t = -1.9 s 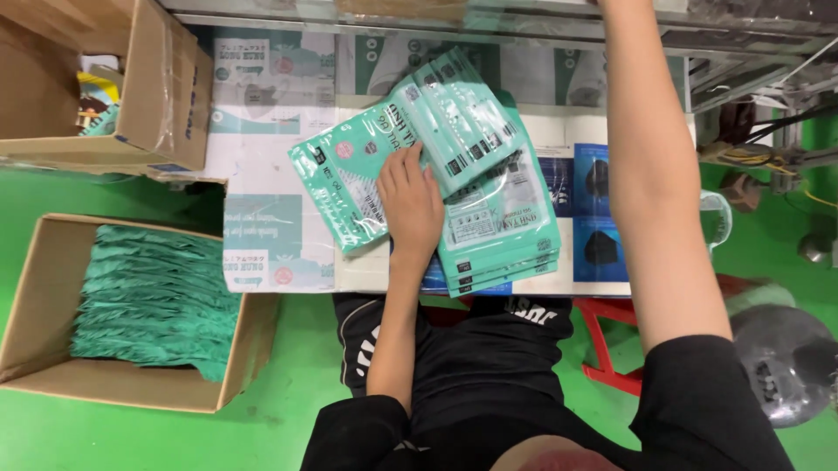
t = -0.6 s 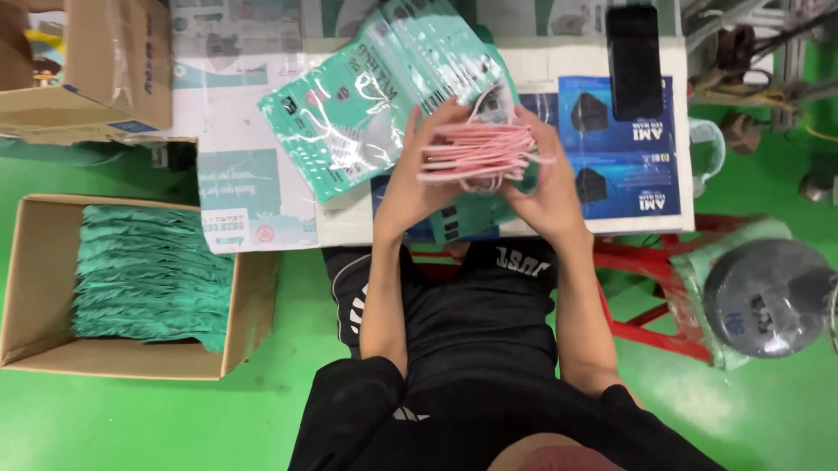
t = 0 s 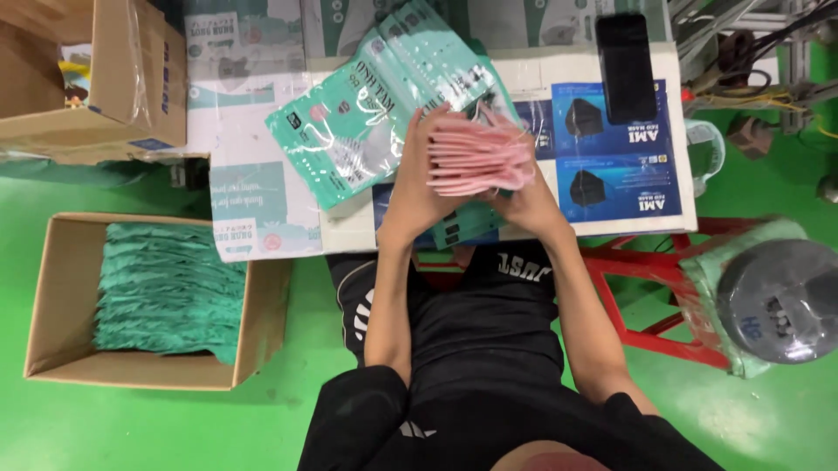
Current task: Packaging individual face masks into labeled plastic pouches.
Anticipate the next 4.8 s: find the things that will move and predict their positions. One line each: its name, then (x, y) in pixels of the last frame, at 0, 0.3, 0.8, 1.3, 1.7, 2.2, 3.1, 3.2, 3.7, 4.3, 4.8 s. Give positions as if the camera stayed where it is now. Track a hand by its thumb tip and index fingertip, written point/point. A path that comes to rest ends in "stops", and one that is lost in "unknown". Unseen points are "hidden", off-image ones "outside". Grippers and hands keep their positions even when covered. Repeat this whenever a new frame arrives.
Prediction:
stack of pink face masks: (479, 157) (518, 132) (661, 196) (553, 294) (546, 288) (640, 207) (533, 95) (517, 93) (508, 73) (553, 107) hidden
teal plastic mask pouch: (487, 136) (487, 136) (487, 136) (501, 159) (517, 192) (536, 110) (532, 41) (508, 54) (489, 39) (528, 132) (520, 170)
left hand: (485, 184)/(451, 111) (495, 186)/(466, 125) (466, 213)/(490, 181) (481, 184)/(494, 168) (511, 174)/(555, 152) (586, 195)/(618, 151) (537, 146)/(562, 122) (535, 131)/(553, 94) (490, 123)/(517, 93) (574, 162)/(587, 115) (544, 171)/(574, 147)
right hand: (482, 186)/(494, 124) (546, 158)/(533, 117) (638, 224)/(668, 199) (578, 304)/(568, 267) (579, 295)/(569, 266) (620, 219)/(650, 178) (534, 150)/(557, 116) (526, 141)/(546, 108) (515, 130)/(541, 85) (560, 158)/(577, 132) (582, 171)/(593, 139)

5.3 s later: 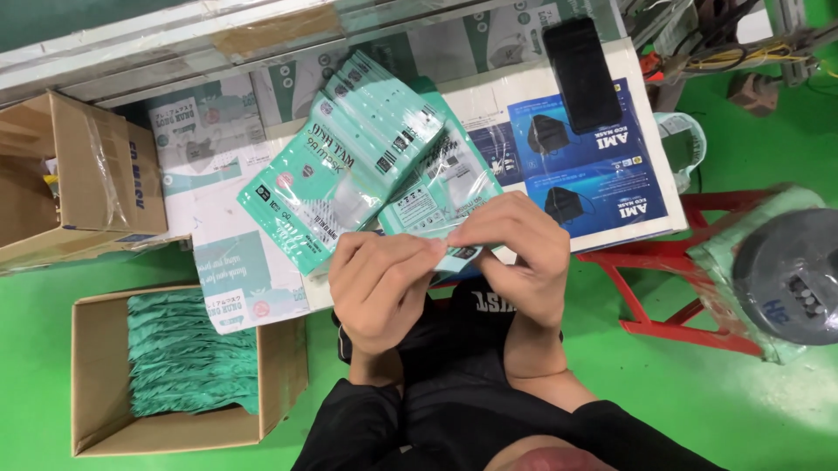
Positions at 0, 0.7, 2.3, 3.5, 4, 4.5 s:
teal plastic mask pouch: (439, 255) (408, 247) hidden (87, 17) stops
left hand: (434, 251)/(436, 249) (376, 276)/(365, 263) (458, 146)/(461, 139) (466, 146)/(469, 137) (442, 136)/(445, 130) (398, 155)/(380, 122)
right hand: (468, 251)/(459, 231) (461, 233)/(451, 215) unknown

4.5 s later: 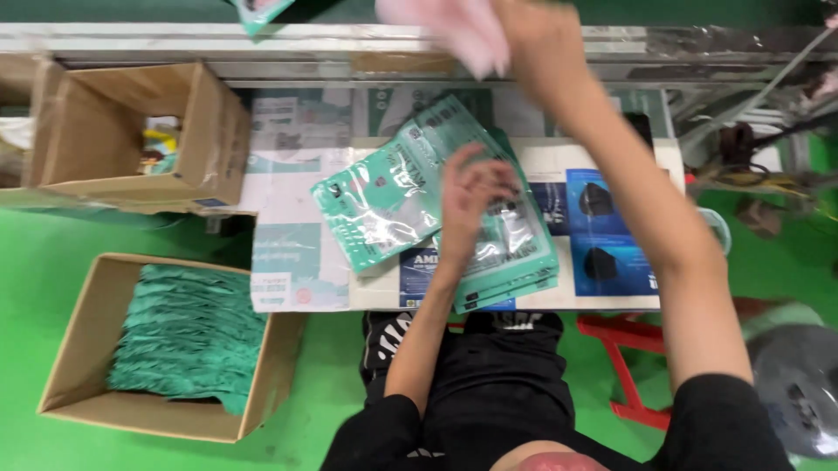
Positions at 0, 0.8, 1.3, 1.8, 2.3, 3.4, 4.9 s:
stack of pink face masks: hidden (507, 155) (511, 209) (524, 213) (515, 215) (567, 254) (557, 310)
teal plastic mask pouch: (504, 235) (504, 235) (504, 235) (504, 235) (504, 235) (504, 235) (577, 204)
left hand: (495, 178)/(483, 145) (518, 197)/(499, 164) (529, 234)/(501, 161) (530, 243)/(497, 157) (520, 249)/(485, 163) (556, 295)/(540, 255) (553, 242)/(555, 233)

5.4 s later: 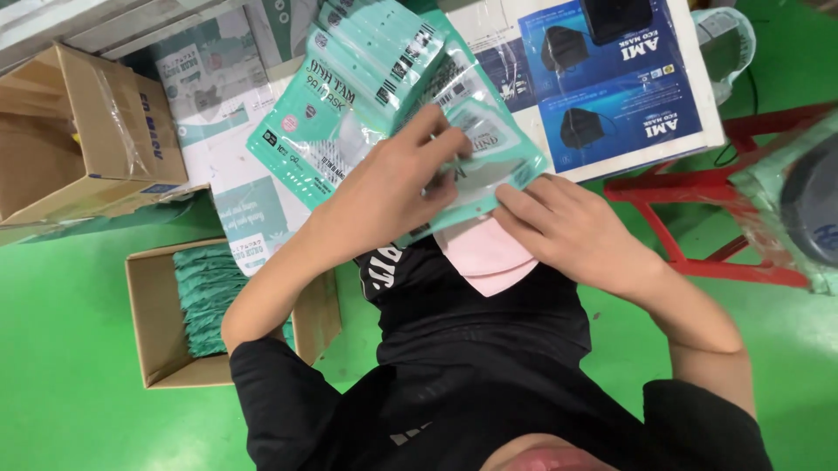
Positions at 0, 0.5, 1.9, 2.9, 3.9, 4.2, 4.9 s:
stack of pink face masks: (487, 251) (651, 265) (527, 100) (452, 89) (407, 89) (403, 108) hidden
teal plastic mask pouch: (469, 150) (483, 89) (389, 53) (374, 45) (421, 83) (418, 126) (414, 184)
left hand: (454, 189)/(466, 161) (457, 148)/(472, 111) (449, 141)/(416, 110) (429, 119)/(409, 79) (441, 146)/(447, 116) (427, 149)/(424, 132) (396, 185)/(388, 169)
right hand: (527, 232)/(501, 205) (586, 236)/(591, 199) (513, 116)/(530, 52) (453, 102)/(479, 43) (438, 113)/(455, 72) (446, 131)/(448, 85) (434, 178)/(416, 155)

